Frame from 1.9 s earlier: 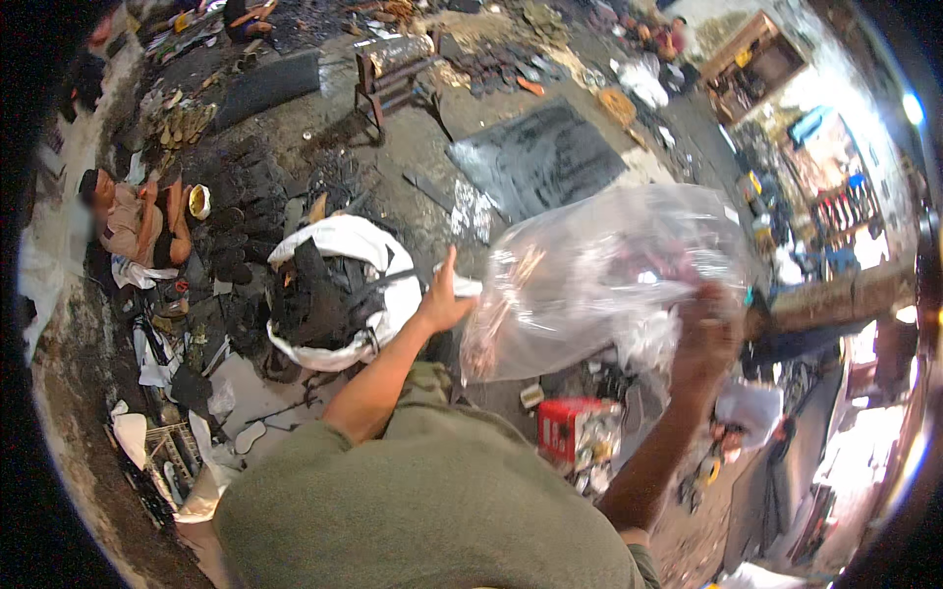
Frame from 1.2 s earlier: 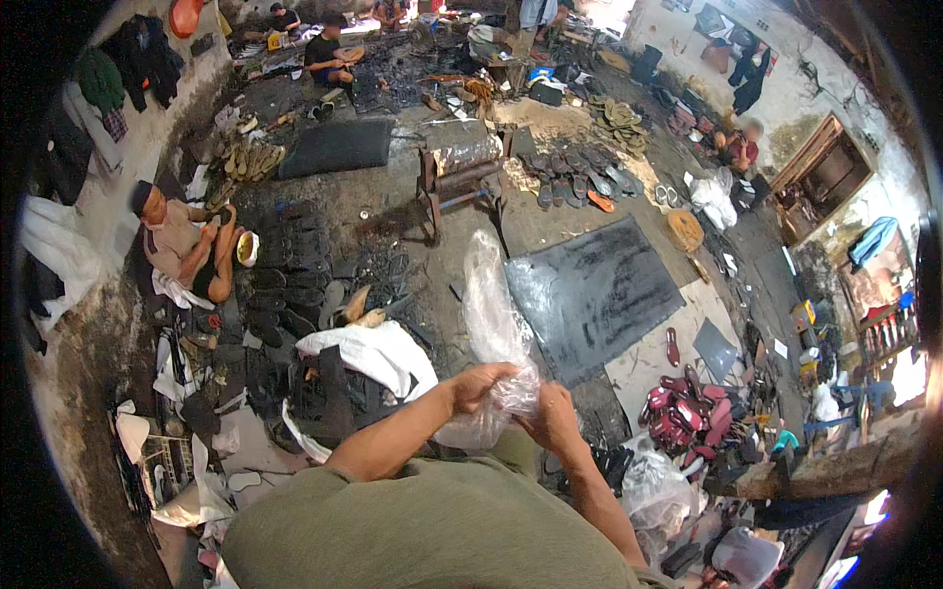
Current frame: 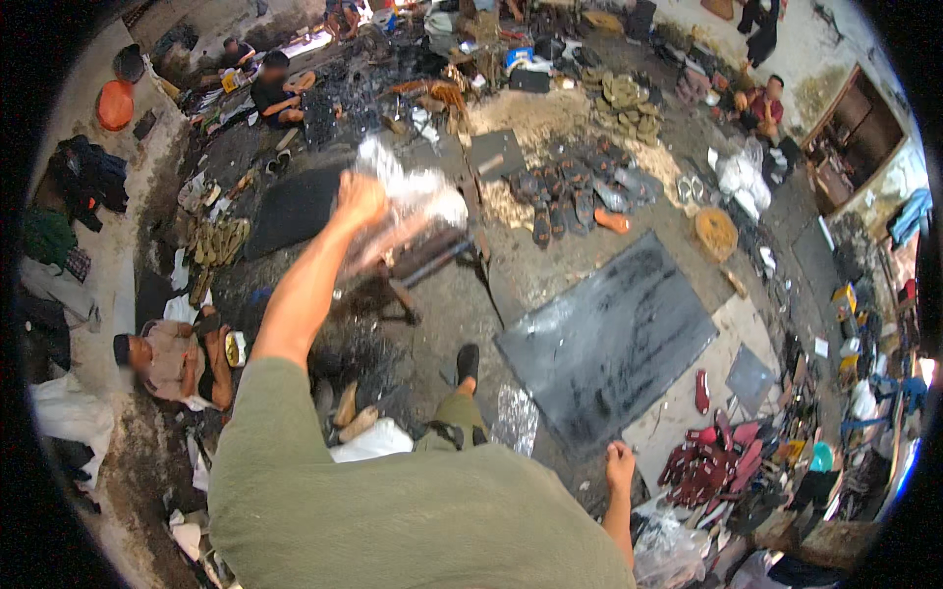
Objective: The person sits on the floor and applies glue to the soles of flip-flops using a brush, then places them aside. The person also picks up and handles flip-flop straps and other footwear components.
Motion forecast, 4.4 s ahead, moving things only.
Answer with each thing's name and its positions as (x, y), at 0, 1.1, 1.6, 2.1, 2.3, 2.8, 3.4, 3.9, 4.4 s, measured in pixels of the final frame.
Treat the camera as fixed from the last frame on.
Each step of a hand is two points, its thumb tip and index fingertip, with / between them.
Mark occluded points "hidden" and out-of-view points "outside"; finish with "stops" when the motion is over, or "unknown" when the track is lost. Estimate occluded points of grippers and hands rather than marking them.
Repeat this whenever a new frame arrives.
clear plastic bag: (405, 206) (440, 118) stops
large black rubber sheet: (607, 342) (607, 342) (607, 342) (607, 342) (607, 342) (607, 342) (624, 326) (661, 316) (700, 338)
left hand: (390, 211)/(378, 200) (434, 261)/(436, 263) (531, 178)/(527, 183) (564, 170)/(562, 175) (584, 184)/(582, 188) (609, 253)/(602, 253) (647, 241)/(637, 249) (686, 217)/(678, 210) unknown
right hand: (610, 448)/(612, 446) (585, 308)/(586, 313) (634, 265)/(630, 271) (544, 307)/(540, 312) (515, 299)/(511, 302) (515, 327)/(503, 319) (577, 347)/(565, 357) (698, 383)/(680, 388) (764, 376)/(767, 380)

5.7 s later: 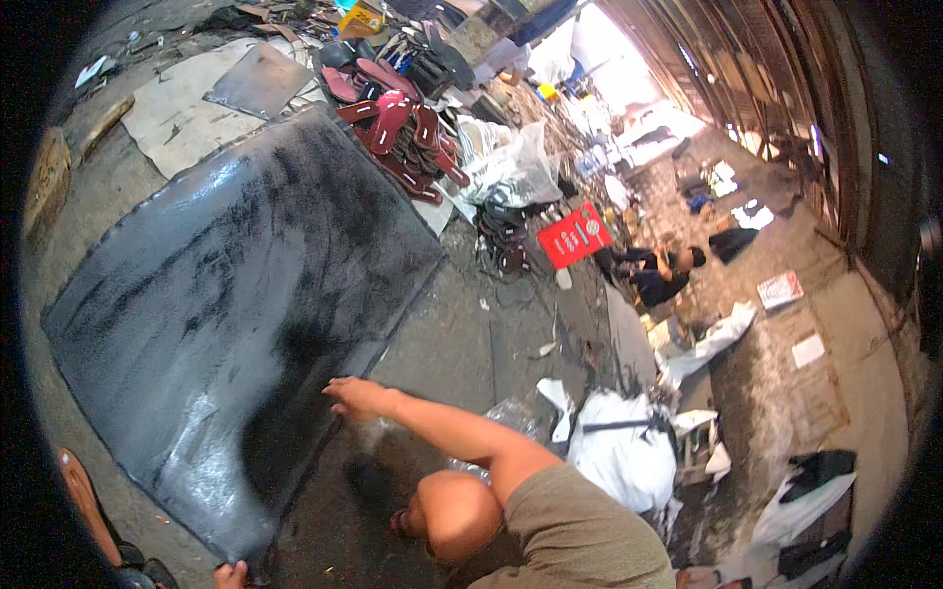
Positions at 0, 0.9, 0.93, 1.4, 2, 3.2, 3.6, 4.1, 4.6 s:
large black rubber sheet: (236, 317) (218, 346) stops
orange flip-flop with black sole: outside outside outside outside outside (272, 510) stops
orange flip-flop with black sole: outside outside outside outside outside outside outside outside (228, 480)
right hand: (337, 412)/(326, 389) (301, 394)/(290, 371) (300, 389)/(290, 368) (304, 394)/(290, 372) (233, 545)/(210, 535) (294, 469)/(281, 453) (295, 458)/(281, 439) (282, 440)/(273, 420) (256, 440)/(244, 417)

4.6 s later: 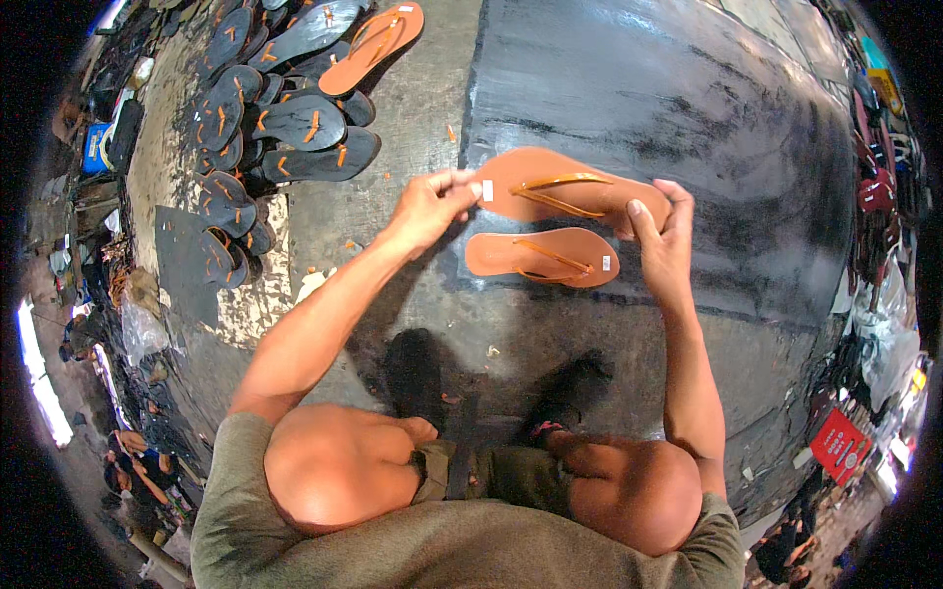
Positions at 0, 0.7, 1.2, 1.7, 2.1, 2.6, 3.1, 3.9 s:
orange flip-flop with black sole: (570, 188) (553, 206) stops
orange flip-flop with black sole: hidden hidden (223, 124) (223, 124) (233, 123) (432, 98) (556, 152) (556, 160)
orange flip-flop with black sole: (371, 49) (371, 49) (371, 49) (371, 49) (371, 49) (371, 49) (371, 49) (397, 36)
left hand: (480, 187)/(478, 181) (481, 208)/(472, 187) (369, 87)/(353, 46) (292, 97)/(261, 53) (232, 138)/(231, 96) (405, 59)/(453, 90) (485, 149)/(479, 143) (386, 82)/(358, 32)
right hand: (635, 207)/(645, 184) (615, 217)/(638, 187) (656, 217)/(670, 200) (688, 222)/(701, 201) (745, 178)/(754, 142) (563, 65)/outside (626, 167)/(629, 151) (641, 170)/(663, 150)

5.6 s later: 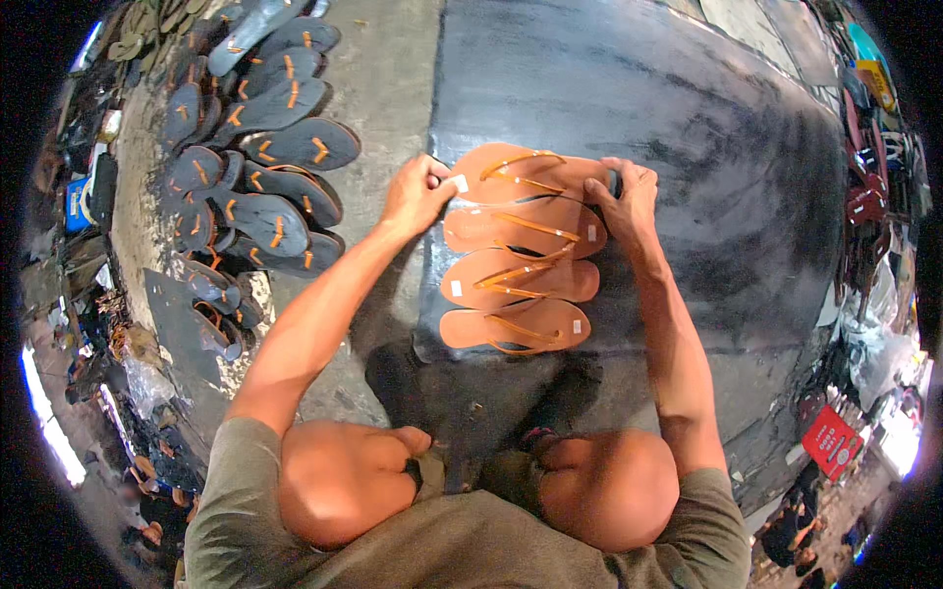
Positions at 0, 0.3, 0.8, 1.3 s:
left hand: (458, 188)/(448, 174) (301, 141)/(308, 106) (247, 239)/(209, 195) (214, 333)/(206, 295)
right hand: (598, 186)/(615, 160) (637, 195)/(660, 175) (671, 188)/(686, 164) (661, 61)/(655, 37)

